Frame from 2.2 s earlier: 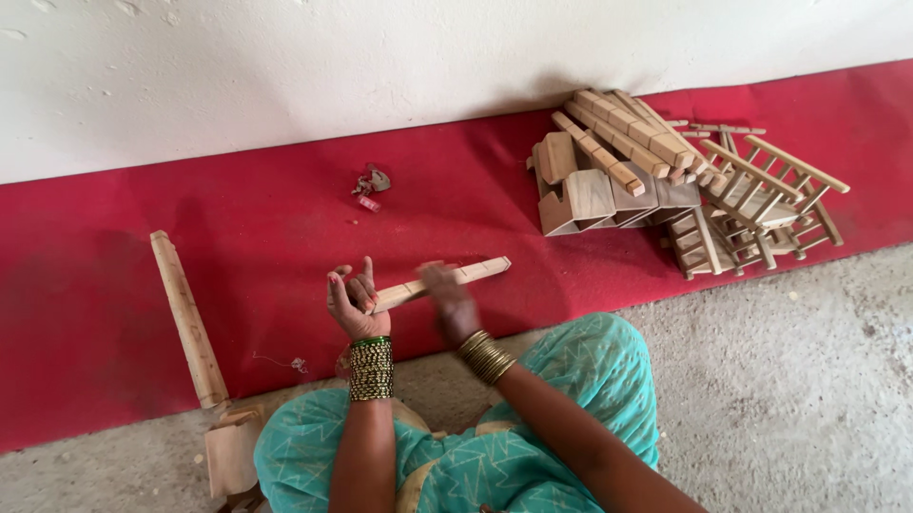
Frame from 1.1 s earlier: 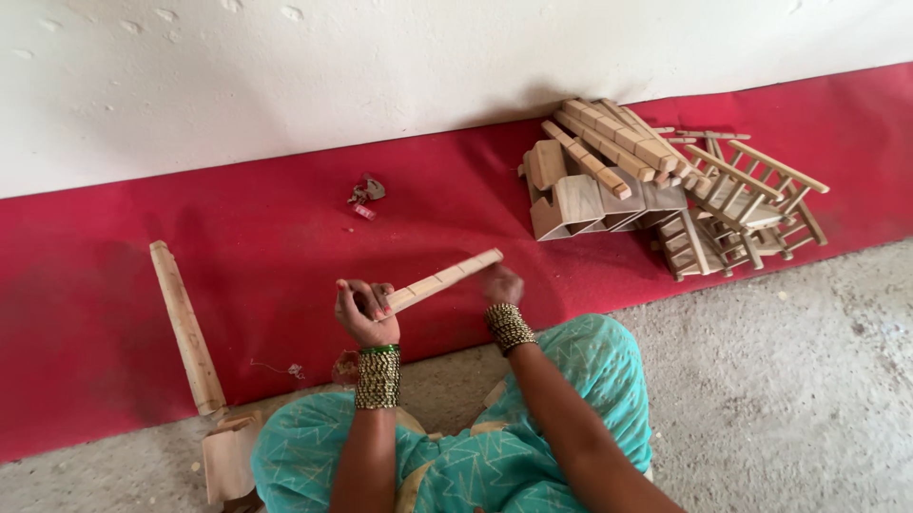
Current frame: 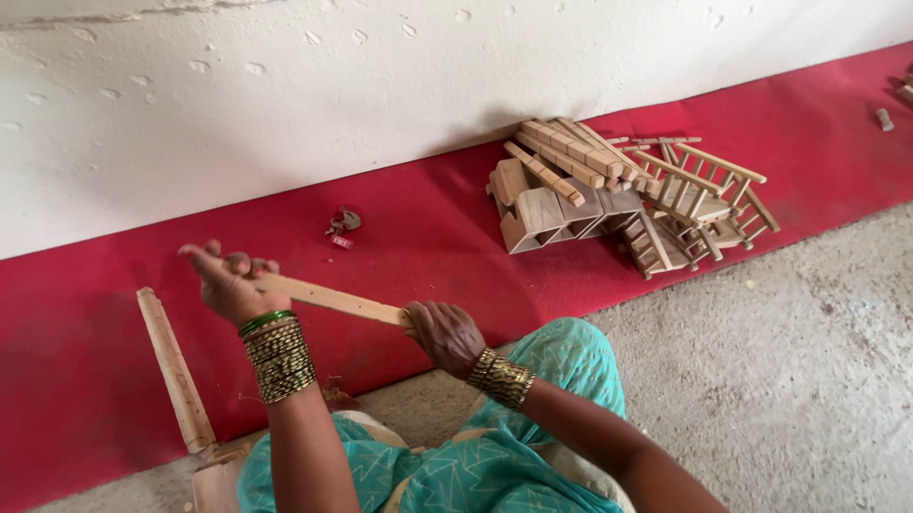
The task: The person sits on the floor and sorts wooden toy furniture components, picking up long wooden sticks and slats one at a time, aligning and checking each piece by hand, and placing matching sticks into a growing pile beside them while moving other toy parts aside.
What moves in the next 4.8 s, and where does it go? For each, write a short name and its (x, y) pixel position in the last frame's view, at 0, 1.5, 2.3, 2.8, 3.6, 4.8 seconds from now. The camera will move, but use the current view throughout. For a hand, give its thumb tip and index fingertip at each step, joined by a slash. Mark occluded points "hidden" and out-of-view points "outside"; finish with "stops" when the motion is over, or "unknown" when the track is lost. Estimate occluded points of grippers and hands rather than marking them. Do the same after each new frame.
long grooved wooden stick: (328, 299) (137, 387) stops
long grooved wooden stick: (174, 369) (174, 357) (294, 302) (365, 300) (351, 301) (343, 309)
left hand: (182, 253)/(222, 246) (209, 390)/(146, 408) (278, 316)/(271, 299) (327, 267)/(327, 264) (268, 278)/(282, 274) (233, 295)/(252, 287)
right hand: (404, 328)/(415, 313) (577, 159)/(582, 159) (539, 180)/(521, 189) (418, 266)/(410, 265) (391, 290)/(367, 273) (423, 304)/(397, 276)

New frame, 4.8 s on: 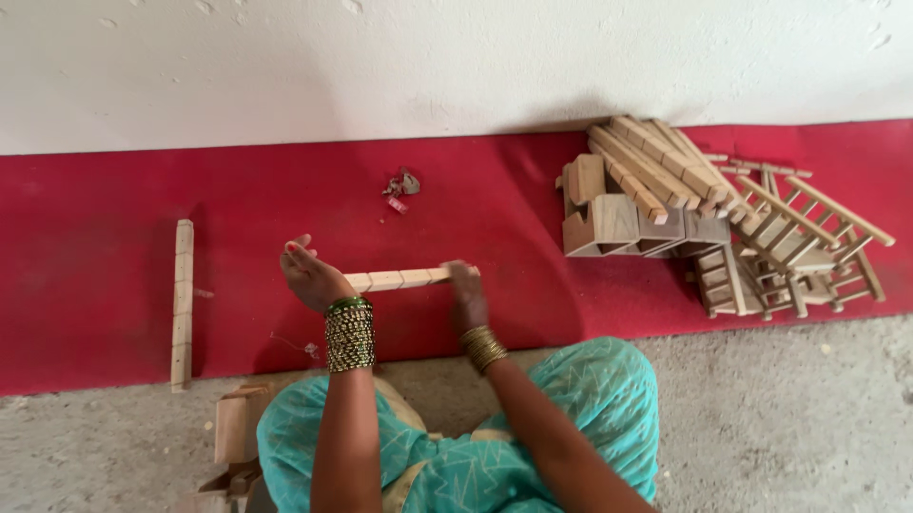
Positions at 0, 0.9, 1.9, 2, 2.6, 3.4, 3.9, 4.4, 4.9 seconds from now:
long grooved wooden stick: (391, 279) (402, 271) (430, 271) (422, 271) (403, 240) (449, 255) (342, 242) (348, 248) (368, 261)
small brown sandpaper piece: hidden hidden hidden hidden (498, 265) (501, 195) (482, 295) (552, 276) (517, 276)
left hand: (287, 241)/(306, 235) (330, 225)/(349, 235) (357, 220)/(385, 229) (342, 221)/(372, 226) (424, 232)/(424, 235) (464, 259)/(450, 253) (304, 210)/(326, 213) (313, 220)/(334, 224) (344, 233)/(363, 235)
right hand: (468, 289)/(448, 254) (475, 277)/(461, 253) (419, 276)/(415, 238) (440, 280)/(427, 249) (508, 256)/(498, 242) (512, 179)/(480, 207) (460, 312)/(468, 295) (551, 292)/(550, 225) (542, 266)/(535, 251)

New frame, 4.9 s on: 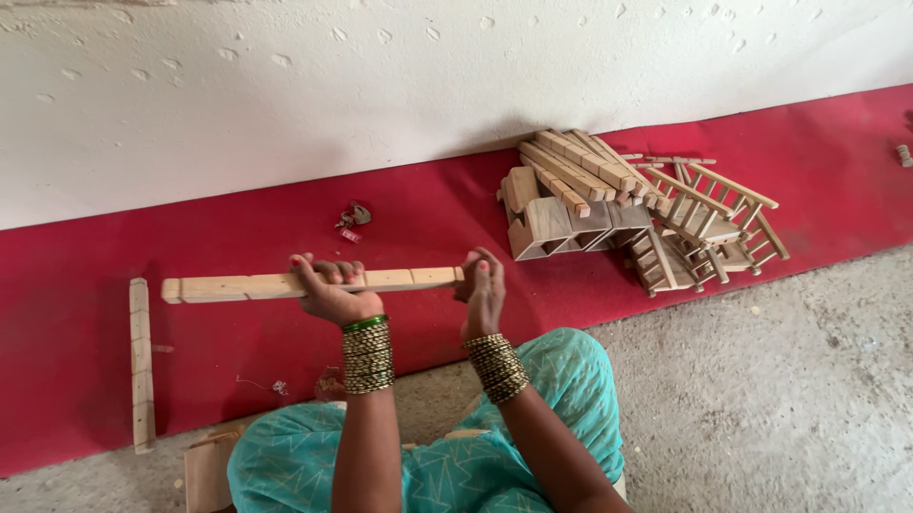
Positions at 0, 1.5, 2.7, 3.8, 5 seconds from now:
long grooved wooden stick: (141, 365) (145, 332) (360, 281) (357, 289) (374, 290)
long grooved wooden stick: (321, 284) (590, 153) hidden hidden hidden
left hand: (293, 258)/(312, 259) (198, 333)/(179, 341) (326, 254)/(334, 246) (265, 270)/(286, 267) (289, 289)/(342, 285)
right hand: (486, 268)/(478, 256) (628, 171)/(637, 162) (380, 278)/(367, 261) (406, 281)/(389, 268) (388, 295)/(377, 273)

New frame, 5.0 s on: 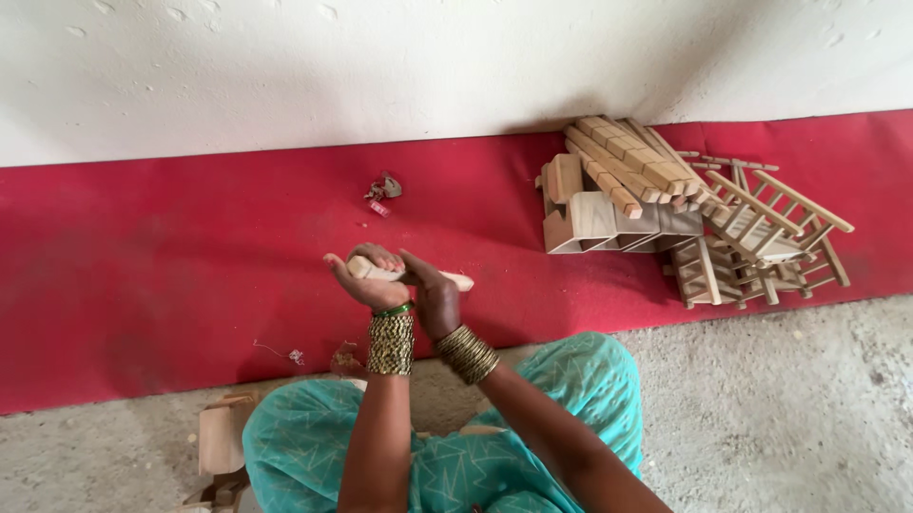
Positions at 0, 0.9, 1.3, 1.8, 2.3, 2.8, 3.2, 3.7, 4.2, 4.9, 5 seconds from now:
long grooved wooden stick: (404, 275) (367, 219) (389, 214) (390, 203) (332, 247) (642, 146) (680, 159) (646, 154) stops
small brown sandpaper piece: hidden (469, 289) (476, 287) (484, 285) (458, 328) hidden hidden hidden hidden hidden hidden
small pink sticker scrap: hidden hidden (381, 216) (360, 225) (367, 225) (350, 258) (385, 249) (439, 267) hidden hidden hidden
left hand: (316, 263)/(371, 265) (395, 231)/(390, 221) (417, 256)/(425, 254) (390, 247)/(350, 212) (329, 249)/(363, 206) (361, 269)/(361, 261) (396, 272)/(398, 252) (439, 271)/(418, 214) (440, 308)/(431, 265) (442, 320)/(444, 290) (447, 327)/(461, 298)
right hand: (417, 279)/(407, 255) (453, 287)/(463, 278) (474, 284)/(493, 271) (472, 282)/(484, 265) (446, 320)/(439, 337) (650, 215)/(663, 220) (672, 164)/(697, 194) (583, 210)/(581, 213) (445, 306)/(448, 274) (451, 323)/(451, 304) (457, 339)/(451, 324)

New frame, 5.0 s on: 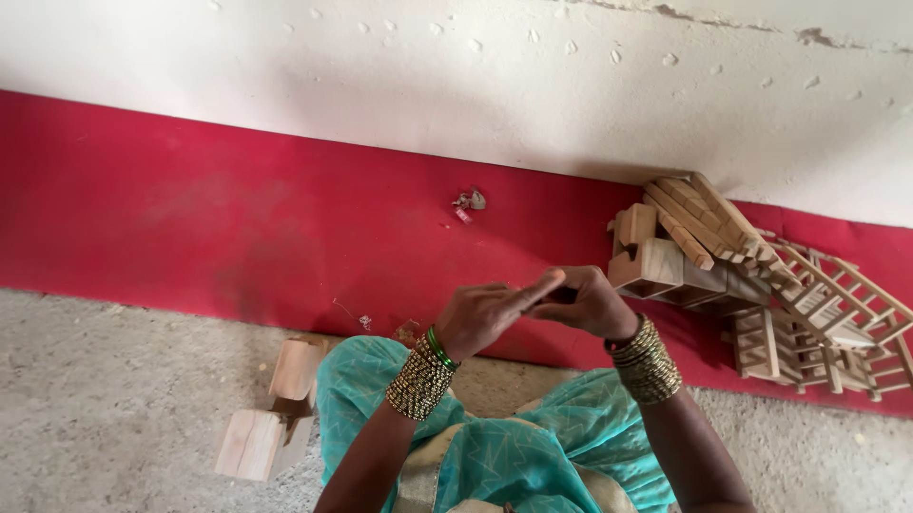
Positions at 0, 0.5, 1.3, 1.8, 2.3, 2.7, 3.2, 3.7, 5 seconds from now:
wooden toy holder with two compartments: (277, 410) (277, 410) (277, 410) (277, 410) (277, 410) (277, 410) (277, 410) (319, 272) (505, 257)
small brown sandpaper piece: hidden hidden hidden hidden hidden (560, 306) (565, 307) (588, 310) hidden
small pink sticker scrap: hidden hidden (524, 292) (509, 284) (438, 275) (306, 305) stops
left hand: (526, 302)/(552, 271) (518, 300)/(554, 278) (514, 293)/(501, 245) (511, 287)/(503, 277) (431, 271)/(430, 273) (273, 363)/(204, 334) (309, 429)/(231, 393) (323, 294)/(260, 255) (483, 254)/(462, 241)
right hand: (534, 314)/(530, 301) (535, 310)/(535, 303) (540, 291)/(540, 292) (519, 284)/(512, 278) (515, 293)/(506, 276) (544, 282)/(536, 278) (554, 284)/(546, 280) (587, 292)/(585, 277) (494, 295)/(494, 273)

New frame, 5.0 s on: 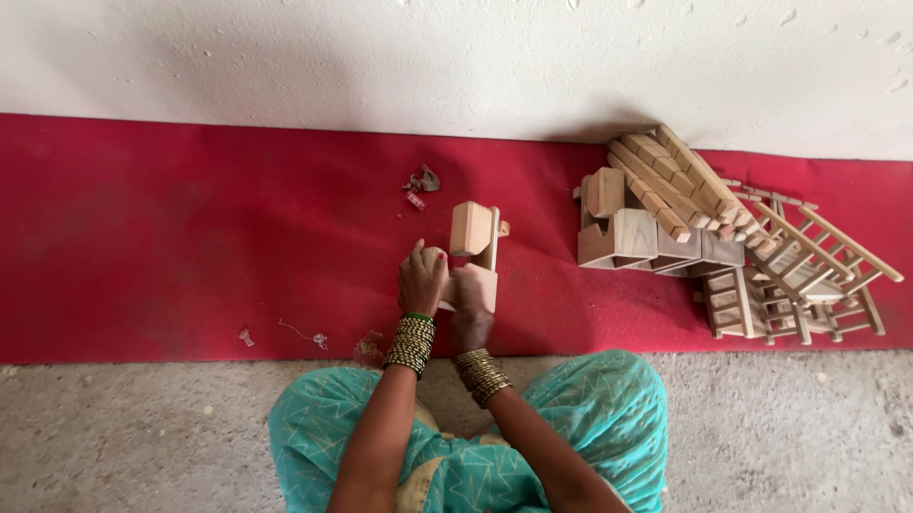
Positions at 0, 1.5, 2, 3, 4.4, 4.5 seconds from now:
wooden toy holder with two compartments: (469, 259) (469, 260) (468, 268) (471, 271) (485, 290) (477, 291)
left hand: (444, 250)/(419, 236) (427, 241)/(423, 226) (458, 253)/(473, 249) (442, 247)/(440, 232) (420, 256)/(436, 293) (410, 262)/(432, 300)
right hand: (462, 294)/(458, 270) (476, 294)/(468, 265) (494, 280)/(495, 266) (468, 314)/(448, 297) (516, 269)/(503, 256) (478, 273)/(466, 257)

